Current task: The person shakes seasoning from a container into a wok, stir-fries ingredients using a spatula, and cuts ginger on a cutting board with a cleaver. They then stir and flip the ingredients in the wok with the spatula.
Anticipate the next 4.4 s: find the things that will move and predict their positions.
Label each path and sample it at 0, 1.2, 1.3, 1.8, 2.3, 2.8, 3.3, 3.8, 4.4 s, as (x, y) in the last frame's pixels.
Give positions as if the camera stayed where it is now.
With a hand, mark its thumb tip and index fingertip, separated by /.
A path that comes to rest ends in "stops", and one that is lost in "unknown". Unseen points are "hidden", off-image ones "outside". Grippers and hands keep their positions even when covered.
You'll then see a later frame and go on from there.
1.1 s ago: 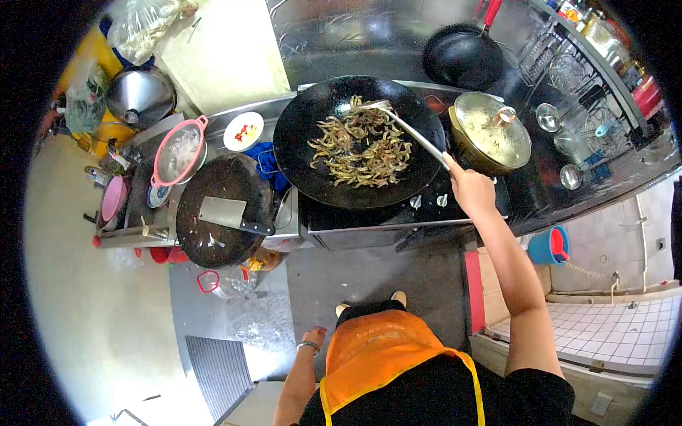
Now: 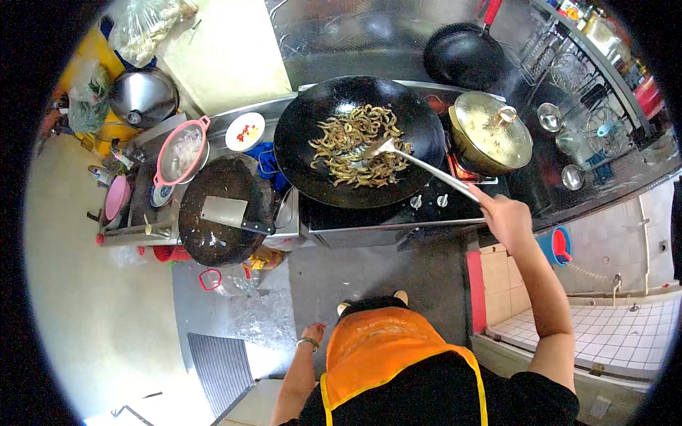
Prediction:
long metal spatula: (428, 168) (415, 175) (421, 179) (427, 188) (425, 186) (425, 189) (424, 188) (422, 187) (414, 166)
left hand: (321, 326)/(325, 326) (320, 336)/(324, 337) (322, 340)/(324, 341) (320, 329)/(322, 328) (323, 345)/(323, 344) (330, 335)/(331, 335) (330, 338)/(330, 339) (333, 333)/(332, 334) (335, 330)/(335, 333)
right hand: (486, 206)/(471, 186) (468, 215)/(455, 194) (474, 227)/(467, 205) (443, 259)/(452, 238) (438, 261)/(447, 242) (440, 259)/(446, 247) (441, 256)/(447, 245) (440, 255)/(446, 243) (444, 216)/(446, 198)

